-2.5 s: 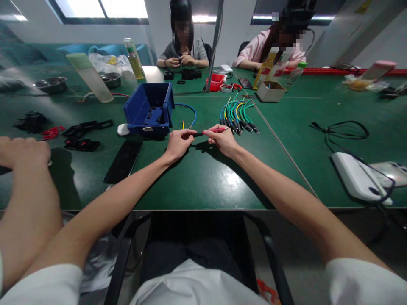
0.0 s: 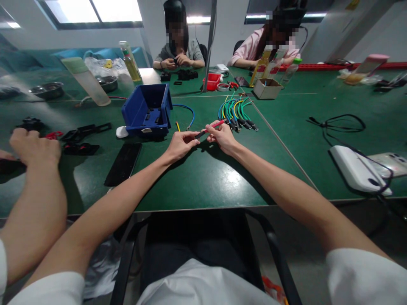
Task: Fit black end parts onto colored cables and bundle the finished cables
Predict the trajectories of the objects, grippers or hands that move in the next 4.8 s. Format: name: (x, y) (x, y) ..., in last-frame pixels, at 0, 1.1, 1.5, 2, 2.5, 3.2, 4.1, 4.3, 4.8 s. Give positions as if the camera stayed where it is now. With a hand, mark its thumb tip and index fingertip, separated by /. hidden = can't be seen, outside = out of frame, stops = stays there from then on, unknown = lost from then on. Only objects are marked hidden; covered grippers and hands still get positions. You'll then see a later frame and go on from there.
left hand: (201, 142)/(203, 134) (201, 142)/(202, 134) (201, 140)/(200, 135) (201, 140)/(198, 136) (203, 142)/(199, 141) stops

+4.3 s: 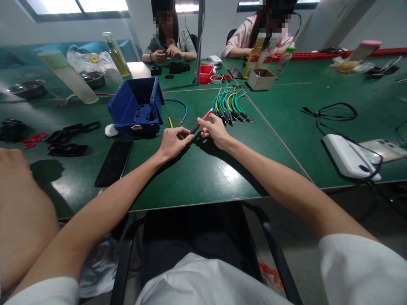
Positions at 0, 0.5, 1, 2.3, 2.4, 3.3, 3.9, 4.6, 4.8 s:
red cable: (205, 117) (204, 117) (205, 116) (203, 119) (203, 119) (216, 109) (224, 103) (229, 107) (229, 107)
black end sleeve: (195, 129) (194, 130) (195, 130) (190, 130) (190, 130) (211, 123) (223, 119) hidden hidden
left hand: (195, 136)/(192, 136) (194, 136)/(191, 137) (194, 137)/(191, 137) (187, 136)/(185, 139) (187, 136)/(185, 138) (180, 136)/(184, 132) (179, 135)/(183, 134) (174, 134)/(181, 130) (174, 133)/(181, 130)

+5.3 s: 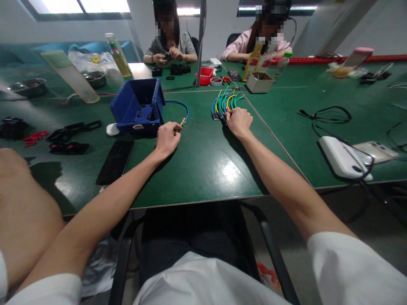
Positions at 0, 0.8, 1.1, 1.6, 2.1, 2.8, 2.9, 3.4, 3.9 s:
yellow-green cable: (181, 125) (190, 123) (196, 132) (199, 126) (199, 122) (198, 122) (199, 121) stops
left hand: (177, 133)/(182, 131) (185, 133)/(190, 133) (190, 137)/(195, 136) (190, 134)/(191, 134) (187, 132)/(189, 132) (186, 130)/(186, 133) (186, 130)/(186, 133) (184, 125)/(185, 127) (186, 128)/(187, 129)
right hand: (227, 114)/(231, 115) (191, 121)/(194, 127) (197, 117)/(199, 123) (209, 106)/(211, 118) (214, 107)/(213, 114) (216, 105)/(216, 114) (217, 105)/(216, 115) (216, 106)/(216, 115) (213, 108)/(209, 114)

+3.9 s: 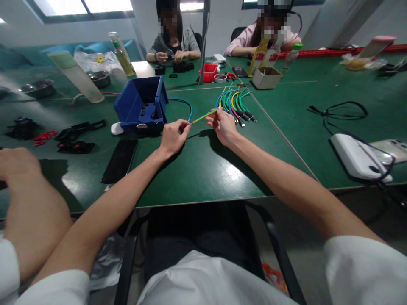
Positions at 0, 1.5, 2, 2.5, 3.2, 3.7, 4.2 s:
left hand: (190, 127)/(191, 128) (167, 121)/(159, 122) (167, 121)/(161, 122) (167, 121)/(160, 121) (167, 120)/(158, 116) (161, 118)/(161, 117) (153, 114)/(157, 109)
right hand: (217, 106)/(213, 112) (201, 114)/(203, 124) stops

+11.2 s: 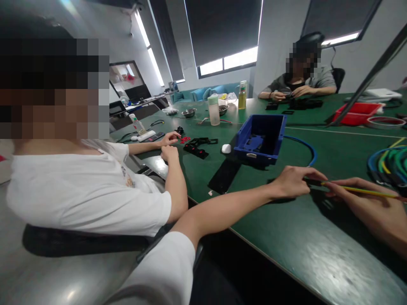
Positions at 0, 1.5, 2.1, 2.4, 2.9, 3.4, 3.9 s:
yellow-green cable: (362, 191) (368, 190) (372, 188) (381, 191) (376, 190) (379, 192) (367, 183)
left hand: (313, 187)/(328, 181) (304, 187)/(327, 186) (323, 191)/(330, 186) (324, 187)/(325, 185) (325, 187)/(325, 185) (325, 187)/(324, 185) (326, 191)/(325, 185)
right hand: (329, 186)/(331, 187) (332, 183)/(334, 186) (328, 186)/(337, 186) (333, 184)/(340, 186) (332, 183)/(340, 186) (333, 183)/(341, 186) (329, 184)/(337, 184)

